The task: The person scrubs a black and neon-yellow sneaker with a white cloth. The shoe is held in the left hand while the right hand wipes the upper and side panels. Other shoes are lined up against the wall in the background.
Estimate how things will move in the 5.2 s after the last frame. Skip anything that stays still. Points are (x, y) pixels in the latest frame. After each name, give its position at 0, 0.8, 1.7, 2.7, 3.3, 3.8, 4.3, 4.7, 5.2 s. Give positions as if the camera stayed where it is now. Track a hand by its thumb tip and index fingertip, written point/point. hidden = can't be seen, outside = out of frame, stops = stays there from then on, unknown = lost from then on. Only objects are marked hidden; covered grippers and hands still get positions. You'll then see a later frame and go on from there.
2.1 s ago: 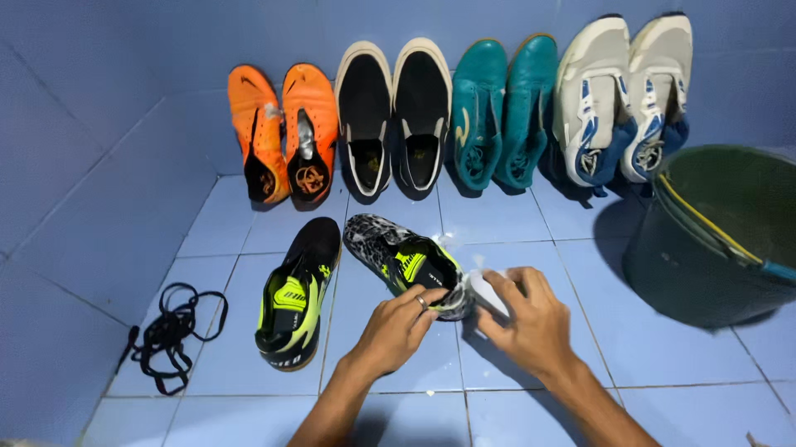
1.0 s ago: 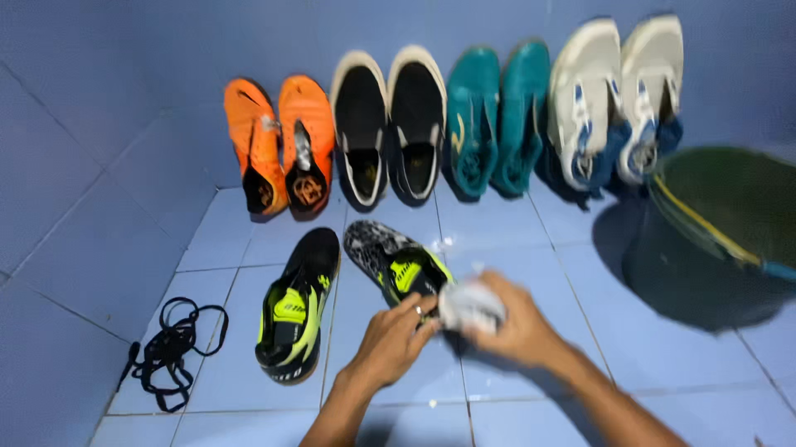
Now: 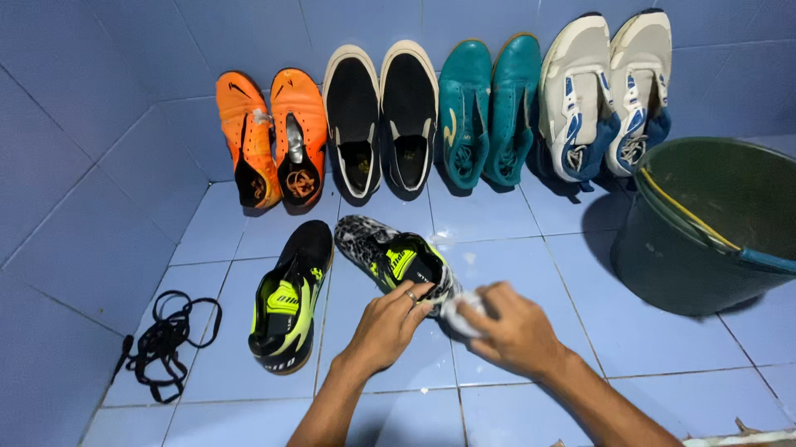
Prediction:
soapy black and neon-yellow sneaker: (394, 263) (391, 264) (390, 264) (405, 295) (397, 295) stops
white scrub brush: (465, 314) (447, 318) (452, 334) (506, 262) (487, 265) (483, 257) (471, 270) (490, 270) (474, 288)
left hand: (428, 306)/(432, 285) (423, 301)/(440, 279) (406, 304)/(416, 284) (457, 285)/(457, 274) (454, 276)/(459, 266) (452, 274)/(455, 256) stops
right hand: (466, 333)/(460, 306) (447, 338)/(439, 308) (449, 342)/(451, 313) (494, 269)/(511, 241) (473, 275)/(488, 240) (473, 269)/(486, 237) (462, 292)/(467, 256) (475, 288)/(484, 247) (465, 306)/(477, 276)

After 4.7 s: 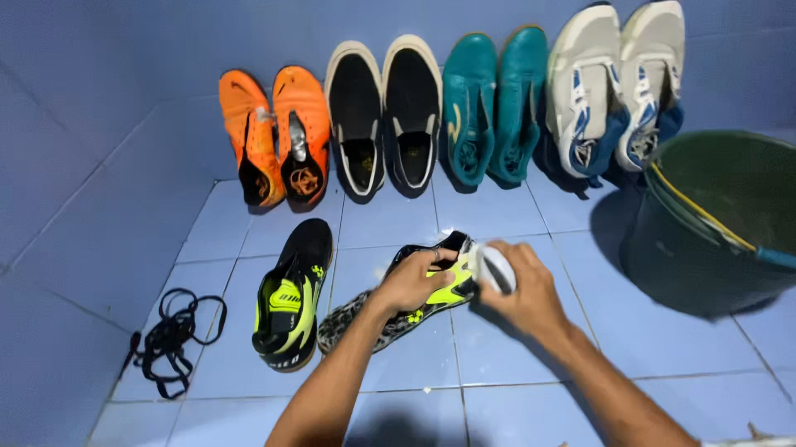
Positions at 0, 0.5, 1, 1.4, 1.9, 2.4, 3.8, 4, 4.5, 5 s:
soapy black and neon-yellow sneaker: (398, 296) (398, 295) (398, 298) (399, 298) (396, 306) (395, 308) (396, 307) (396, 306) (396, 306) (416, 306)
white scrub brush: (494, 269) (478, 288) (467, 306) (493, 285) (482, 285) (463, 303) (490, 278) (482, 281) (483, 289) (511, 278)
left hand: (449, 276)/(459, 258) (453, 275)/(463, 258) (451, 275)/(456, 264) (452, 274)/(453, 266) (436, 307)/(459, 275) (432, 315)/(456, 286) (434, 313)/(457, 284) (436, 313)/(455, 279) (436, 312)/(455, 278) (455, 285)/(462, 259)
right hand: (478, 288)/(488, 247) (469, 307)/(481, 276) (464, 327)/(454, 289) (482, 301)/(487, 264) (470, 306)/(483, 278) (459, 327)/(462, 285) (483, 293)/(487, 262) (477, 299)/(477, 271) (475, 307)/(479, 272) (499, 293)/(518, 260)

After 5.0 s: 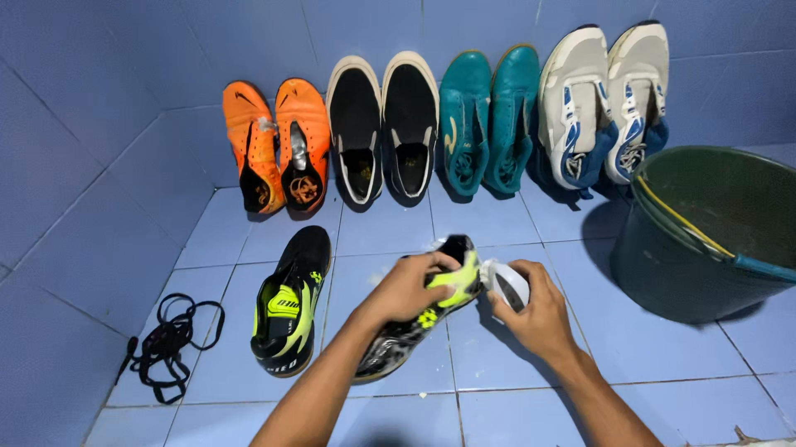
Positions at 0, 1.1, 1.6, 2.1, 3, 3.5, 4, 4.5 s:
soapy black and neon-yellow sneaker: (413, 310) (419, 286) (423, 289) (421, 283) stops
white scrub brush: (505, 284) (462, 304) (449, 299) (437, 292) (440, 272) (427, 287) (428, 298) (443, 309)
left hand: (451, 290)/(458, 265) (401, 334)/(405, 278) (415, 339)/(415, 270) (418, 332)/(405, 267) (420, 333)/(403, 264) (420, 331)/(401, 265) stops
right hand: (493, 299)/(512, 267) (451, 319)/(462, 288) (439, 315)/(440, 279) (430, 309)/(435, 274) (438, 291)/(440, 263) (421, 306)/(424, 283) (421, 316)/(417, 288) (432, 328)/(434, 292)

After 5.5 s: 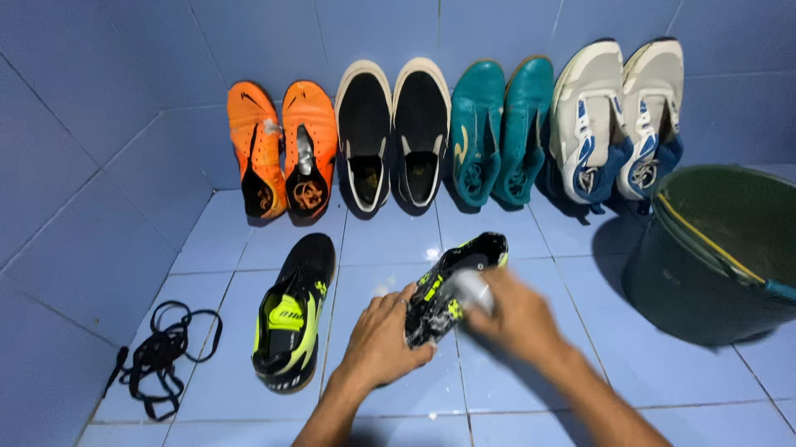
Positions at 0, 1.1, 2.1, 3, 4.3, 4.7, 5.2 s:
soapy black and neon-yellow sneaker: (437, 297) (443, 284) (451, 286) (447, 289) (449, 290) (447, 293) (449, 298)
white scrub brush: (471, 292) (492, 289) (477, 298) (508, 267) (490, 247) (476, 255) (475, 268)
left hand: (432, 348)/(412, 283) (420, 325)/(432, 290) (423, 339)/(446, 308) (422, 338)/(448, 307) (423, 339)/(447, 309) (418, 342)/(449, 314) (420, 344)/(455, 322)
right hand: (466, 307)/(475, 280) (481, 301)/(493, 273) (465, 317)/(467, 278) (498, 284)/(509, 257) (478, 264)/(485, 238) (473, 272)/(472, 251) (468, 288)/(468, 266)

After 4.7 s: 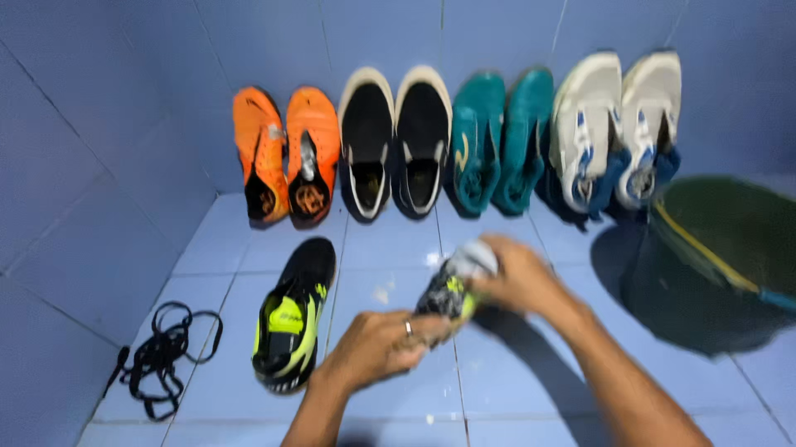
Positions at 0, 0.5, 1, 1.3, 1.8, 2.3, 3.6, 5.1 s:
soapy black and neon-yellow sneaker: (444, 300) (445, 305) (454, 304) (456, 307) (458, 309) (461, 314) (459, 297) (458, 294)
white scrub brush: (473, 263) (472, 276) (469, 291) (476, 288) (461, 291) (465, 304) (511, 288) (516, 278)
left hand: (415, 349)/(446, 321) (417, 350)/(452, 329) (422, 352)/(457, 336) (424, 357)/(464, 341) (427, 359)/(465, 342) (425, 362)/(464, 345) (423, 348)/(454, 320) (424, 345)/(454, 317)
right hand: (470, 280)/(470, 260) (465, 295)/(466, 274) (460, 309)/(457, 282) (465, 312)/(463, 283) (452, 314)/(454, 287) (454, 324)/(457, 296) (497, 304)/(511, 282) (502, 291)/(518, 264)

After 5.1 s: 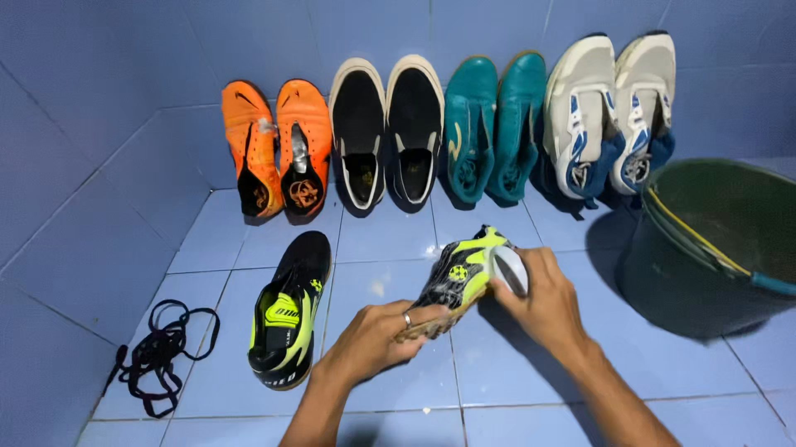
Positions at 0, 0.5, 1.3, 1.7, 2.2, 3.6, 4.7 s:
white scrub brush: (509, 269) (497, 266) (475, 260) (464, 296) (487, 279) (508, 248) (481, 248)
right hand: (496, 283)/(511, 255) (486, 282)/(500, 260) (467, 274)/(479, 254) (449, 312)/(458, 286) (476, 298)/(489, 275) (498, 265)/(507, 241) (474, 262)/(474, 220)

